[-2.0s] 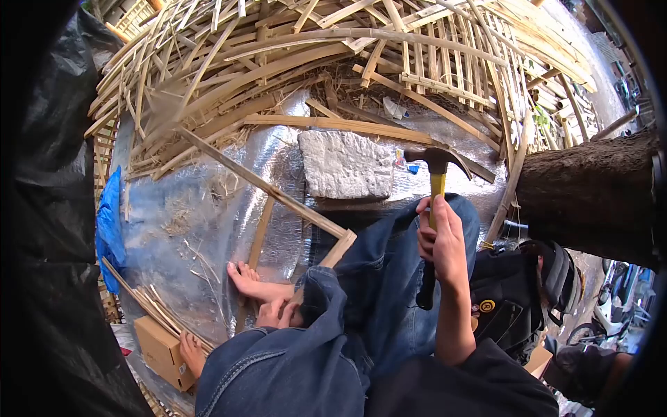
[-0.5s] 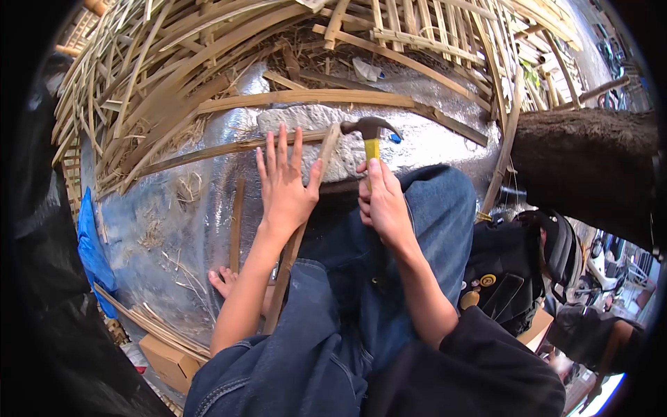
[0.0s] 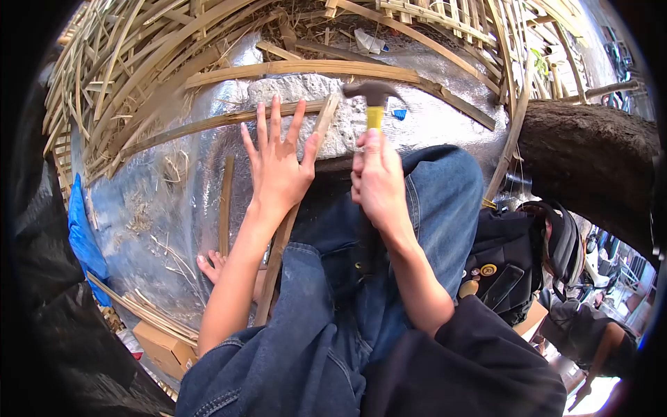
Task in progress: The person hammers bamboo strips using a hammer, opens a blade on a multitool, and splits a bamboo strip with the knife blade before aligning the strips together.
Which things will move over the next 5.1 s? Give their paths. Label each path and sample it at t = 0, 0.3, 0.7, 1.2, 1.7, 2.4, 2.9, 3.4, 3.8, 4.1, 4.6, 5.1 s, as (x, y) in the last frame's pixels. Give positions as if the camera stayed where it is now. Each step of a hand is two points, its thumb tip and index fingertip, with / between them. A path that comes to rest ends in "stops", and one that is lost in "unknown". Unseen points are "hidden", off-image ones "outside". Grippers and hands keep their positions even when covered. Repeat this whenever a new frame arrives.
claw hammer with yellow and black handle: (374, 141) (366, 146) (374, 148) (397, 133) (398, 104) (393, 99) (393, 95) (398, 87) (396, 88) (399, 83) (373, 74) (364, 65)
right hand: (372, 130)/(356, 145) (364, 139)/(348, 154) (376, 139)/(358, 152) (397, 124)/(381, 144) (390, 101)/(393, 120) (376, 89)/(392, 113) (377, 88)/(396, 112) (379, 87)/(393, 110) (380, 85)/(395, 110) (387, 81)/(396, 104) (350, 78)/(369, 80) (346, 73)/(371, 77)

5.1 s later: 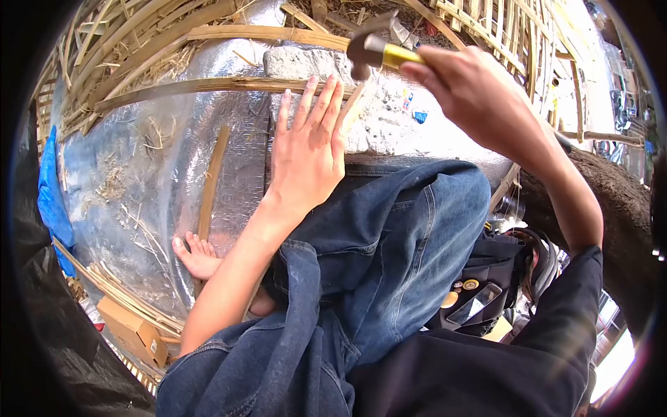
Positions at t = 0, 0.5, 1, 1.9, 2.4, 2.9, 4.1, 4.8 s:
claw hammer with yellow and black handle: (427, 67) (434, 90) (454, 92) (436, 111) (435, 110) (434, 109) (448, 100) (453, 119)
right hand: (408, 69)/(428, 81) (404, 87)/(425, 95) (432, 89)/(445, 100) (422, 115)/(432, 116) (422, 114)/(433, 118) (420, 114)/(426, 112) (429, 106)/(428, 104) (425, 119)/(430, 104)

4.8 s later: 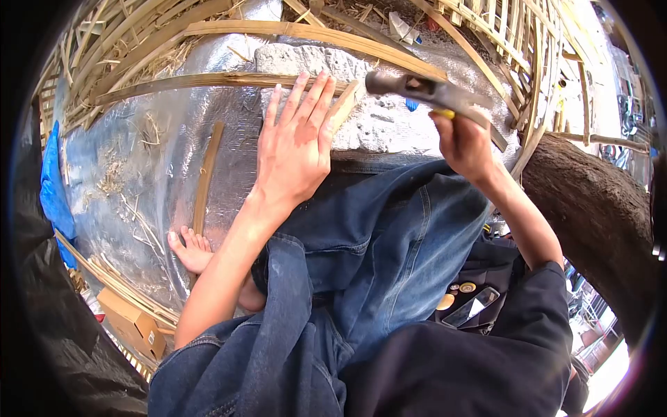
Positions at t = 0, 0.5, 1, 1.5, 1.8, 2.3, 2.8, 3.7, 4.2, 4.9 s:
claw hammer with yellow and black handle: (448, 117) (446, 123) (434, 119) (423, 117) (435, 111) (485, 151) hidden (582, 151) (421, 123) (412, 108)
L-shaped pair of joined bamboo strips: hidden hidden (347, 92) (347, 91) (347, 90) (340, 90) hidden outside (307, 76) (294, 60)
right hand: (418, 115)/(424, 100) (422, 120)/(419, 111) (418, 120)/(415, 113) (410, 122)/(411, 112) (416, 112)/(422, 107) (489, 153)/(471, 149) unknown

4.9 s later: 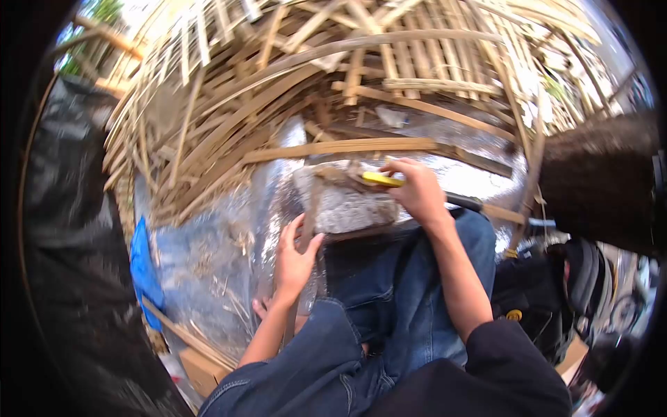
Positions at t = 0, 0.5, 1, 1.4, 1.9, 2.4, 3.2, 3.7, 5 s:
claw hammer with yellow and black handle: (398, 183) (397, 213) (420, 269) (434, 304) (438, 314) stops
L-shaped pair of joined bamboo strips: (318, 174) (323, 174) (323, 174) (323, 174) (323, 174) (323, 174) (323, 174) (323, 174) (324, 160)
wide pale bamboo strip: (339, 146) (339, 146) (339, 146) (339, 146) (339, 146) (342, 146) (325, 130) (334, 218) (395, 211)
left hand: (320, 237)/(304, 216) (256, 293)/(253, 283) (293, 305)/(290, 293) (269, 276)/(270, 265) (305, 283)/(308, 272) (301, 286)/(301, 273) (295, 282)/(295, 270) (230, 250)/(250, 222) (301, 238)/(311, 247)
right hand: (385, 187)/(384, 172) (384, 227)/(388, 219) (396, 304)/(409, 297) (410, 314)/(427, 309) (454, 283)/(458, 272) (421, 157)/(420, 136) (441, 160)/(436, 148) (501, 270)/(493, 257) (495, 262)/(497, 243)

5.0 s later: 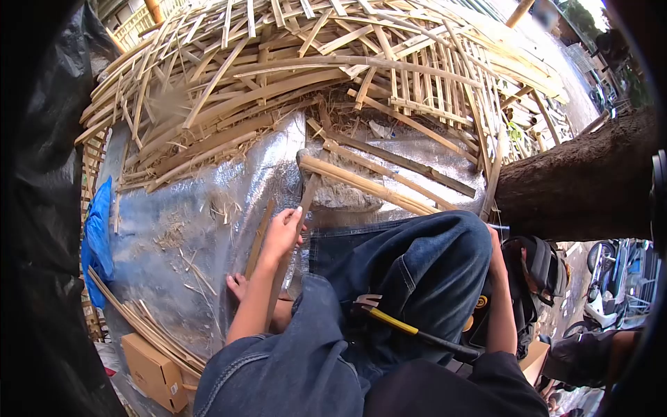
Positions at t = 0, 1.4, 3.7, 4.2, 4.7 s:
wide pale bamboo strip: (386, 194) (361, 180) hidden hidden (327, 265)
left hand: (298, 207)/(303, 220) (272, 174)/(277, 158) unknown
right hand: (467, 239)/(467, 225) (475, 219)/(471, 226) unknown

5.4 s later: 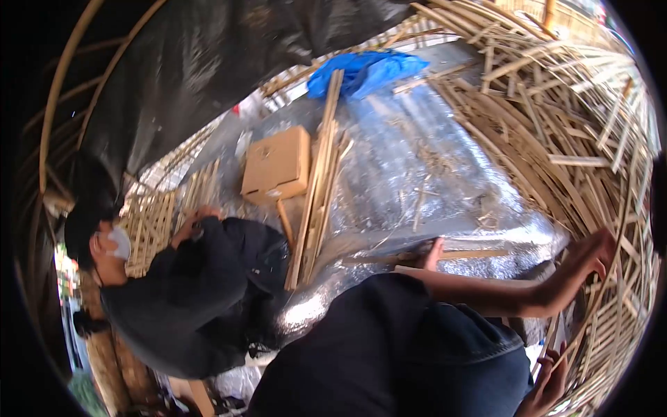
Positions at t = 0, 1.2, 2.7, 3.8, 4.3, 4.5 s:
wide pale bamboo strip: (602, 287) (533, 398) outside (566, 264) (556, 311) (571, 301)
left hand: (601, 247)/(614, 246) (575, 329)/(604, 293) unknown
right hand: (552, 363)/(550, 354) outside/(534, 414) outside outside (543, 350)/(562, 339) (551, 352)/(578, 338)

